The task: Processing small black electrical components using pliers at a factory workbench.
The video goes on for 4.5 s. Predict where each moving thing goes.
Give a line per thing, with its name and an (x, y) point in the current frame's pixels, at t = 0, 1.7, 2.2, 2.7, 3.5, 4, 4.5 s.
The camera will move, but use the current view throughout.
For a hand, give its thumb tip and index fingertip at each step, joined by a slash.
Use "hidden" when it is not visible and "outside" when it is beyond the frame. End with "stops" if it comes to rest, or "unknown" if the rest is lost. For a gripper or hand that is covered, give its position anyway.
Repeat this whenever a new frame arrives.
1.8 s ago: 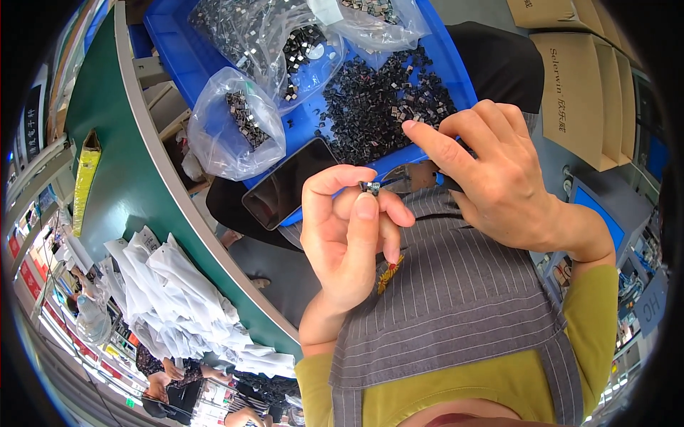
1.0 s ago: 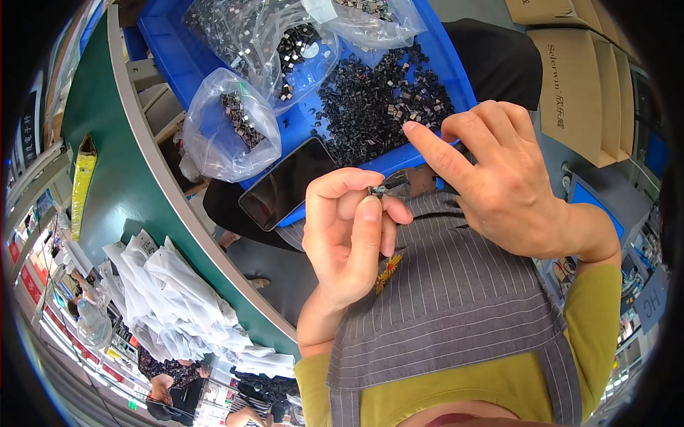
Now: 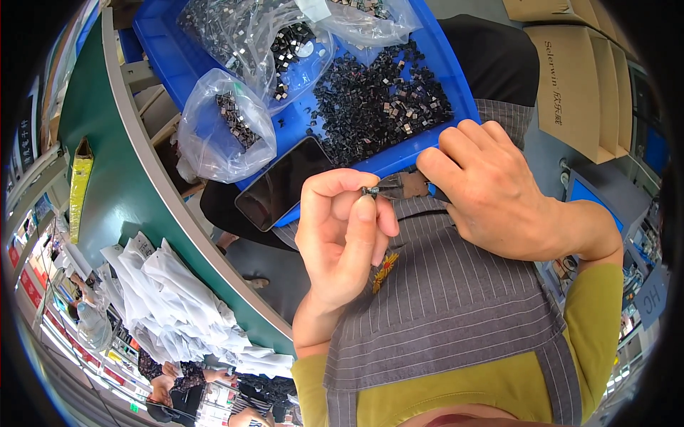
left hand: (364, 199)/(362, 173) (364, 192)/(369, 170) (370, 195)/(372, 172) (350, 194)/(359, 174) (361, 195)/(364, 175) (357, 196)/(365, 176) (358, 187)/(376, 165)
right hand: (452, 180)/(438, 170) (452, 168)/(434, 145) (444, 174)/(432, 150) (457, 178)/(440, 157) (449, 173)/(435, 147) (447, 196)/(434, 183) (454, 173)/(433, 145)

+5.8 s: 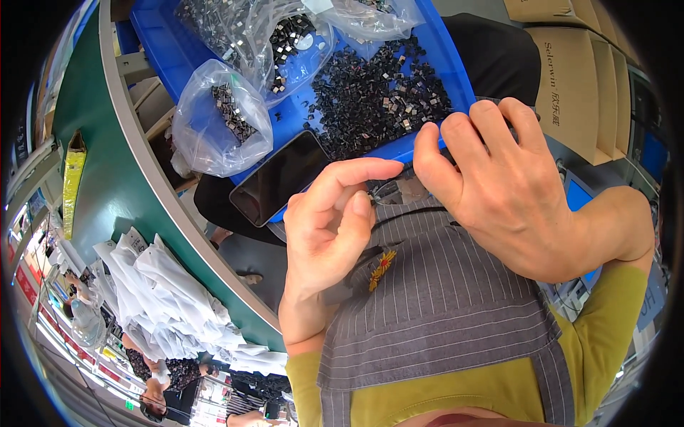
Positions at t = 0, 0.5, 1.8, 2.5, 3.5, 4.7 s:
left hand: (366, 190)/(387, 161) (353, 192)/(371, 163) (356, 195)/(383, 162) (360, 194)/(390, 165) (360, 198)/(384, 160) (356, 191)/(369, 146)
right hand: (460, 163)/(443, 135) (456, 158)/(445, 135) (450, 156)/(440, 138) (453, 161)/(443, 143) (445, 194)/(437, 173) (434, 206)/(433, 186)

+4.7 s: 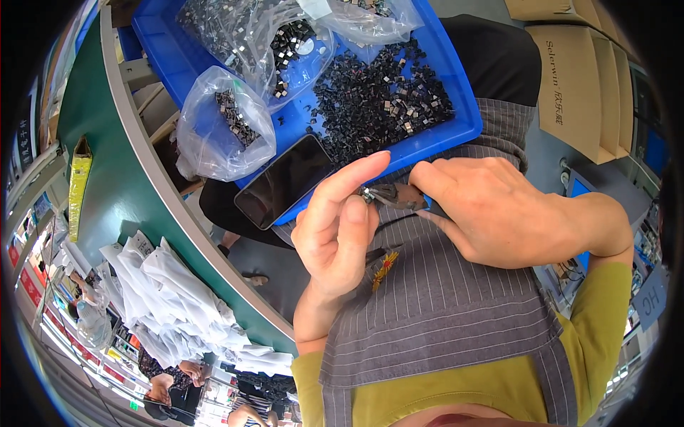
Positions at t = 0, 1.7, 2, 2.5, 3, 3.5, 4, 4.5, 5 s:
small black electrical component: (367, 194) (369, 185) (368, 187) (372, 184) (373, 183) (366, 183) (366, 181) (361, 179) (362, 177)
blue-handled cutting pliers: (410, 196) (408, 177) (410, 188) (412, 177) (413, 175) (407, 178) (409, 190) (408, 173) (405, 175)
left hand: (356, 196)/(368, 151) (360, 192)/(365, 157) (356, 194)/(365, 159) (364, 193)/(371, 157) (366, 187)/(373, 153) (360, 187)/(367, 155) (348, 187)/(365, 160) (347, 185)/(353, 157) (347, 185)/(354, 157)
right hand: (434, 209)/(432, 190) (446, 177)/(430, 159) (427, 211)/(425, 191) (448, 181)/(429, 152) (447, 176)/(434, 157) (439, 177)/(428, 161) (420, 217)/(420, 190) (443, 181)/(422, 147) (433, 181)/(427, 167)

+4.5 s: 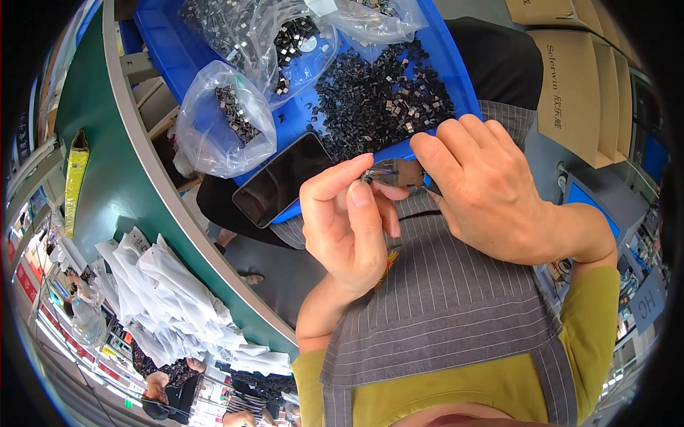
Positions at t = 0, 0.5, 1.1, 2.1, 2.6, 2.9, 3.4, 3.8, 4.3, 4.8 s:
small black electrical component: (366, 177) (366, 175) (371, 178) (383, 192) (385, 195) (386, 194) (386, 196) (385, 193) (382, 191) (380, 190)
blue-handled cutting pliers: (410, 173) (408, 175) (416, 180) (429, 181) (426, 183) stops
left hand: (352, 183)/(357, 155) (352, 183)/(358, 155) (355, 179)/(364, 152) (370, 183)/(378, 164) (375, 182)/(380, 168) (373, 182)/(381, 168) (373, 181)/(382, 169) (372, 181)/(381, 168) (368, 181)/(381, 167) (367, 183)/(380, 169)
right hand: (444, 181)/(425, 147) (436, 181)/(430, 167) (439, 189)/(423, 165) (469, 163)/(437, 136) (468, 167)/(441, 138) (464, 165)/(441, 133) (463, 171)/(443, 144) (471, 181)/(441, 157) (464, 164)/(447, 140) (464, 164)/(447, 136)

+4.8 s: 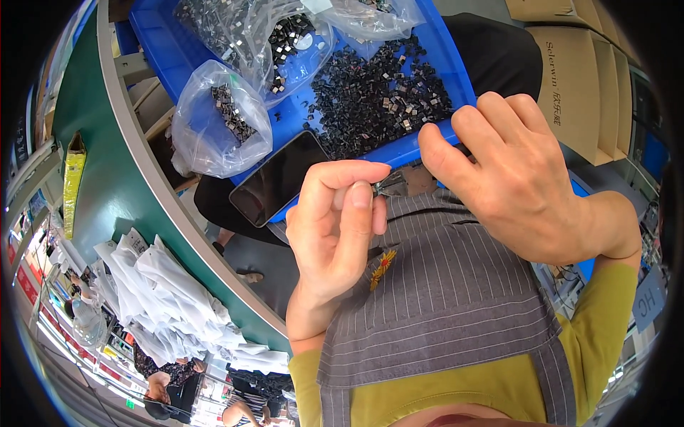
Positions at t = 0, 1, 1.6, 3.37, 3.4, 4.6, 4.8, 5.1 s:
left hand: (361, 183)/(375, 168) (368, 187)/(387, 171) (350, 194)/(370, 164) (368, 183)/(388, 158) (369, 184)/(389, 159) (367, 188)/(388, 162) (365, 190)/(387, 163) (363, 192)/(387, 166)
right hand: (462, 162)/(444, 134) (465, 156)/(448, 131) (460, 198)/(438, 165) (466, 158)/(444, 130) (466, 159)/(446, 131) (462, 159)/(455, 145) (461, 163)/(455, 149) (461, 161)/(449, 142)

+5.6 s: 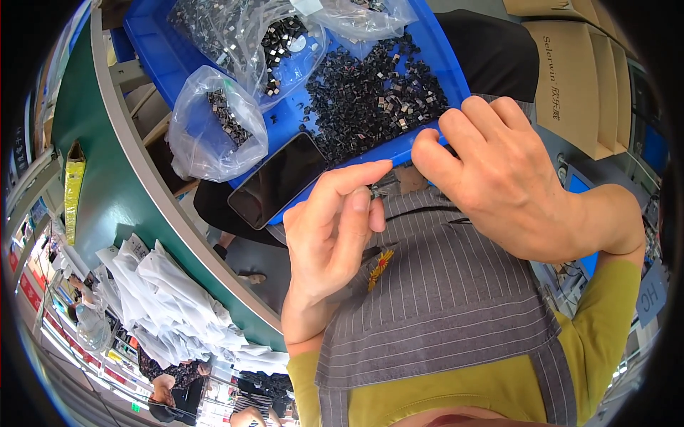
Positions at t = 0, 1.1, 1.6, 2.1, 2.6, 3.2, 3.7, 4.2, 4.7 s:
small black electrical component: (373, 192) (377, 191) (360, 185) (361, 179) (355, 180) (354, 181) (357, 179) stops
blue-handled cutting pliers: (411, 179) (414, 177) (416, 169) (408, 171) (402, 173) (397, 171) (399, 178) (401, 169) (408, 173)
left hand: (357, 190)/(380, 165) (363, 190)/(381, 159) (341, 185)/(357, 152) (347, 186)/(343, 159) (344, 192)/(334, 165) (345, 191)/(336, 164) (349, 189)/(337, 166) (344, 185)/(342, 160) (340, 185)/(343, 162)
right hand: (456, 158)/(444, 143) (459, 159)/(447, 143) (442, 182)/(434, 166) (445, 171)/(417, 142) (441, 165)/(413, 138) (435, 158)/(412, 134) (431, 190)/(421, 174) (437, 167)/(423, 152) (434, 184)/(416, 157)

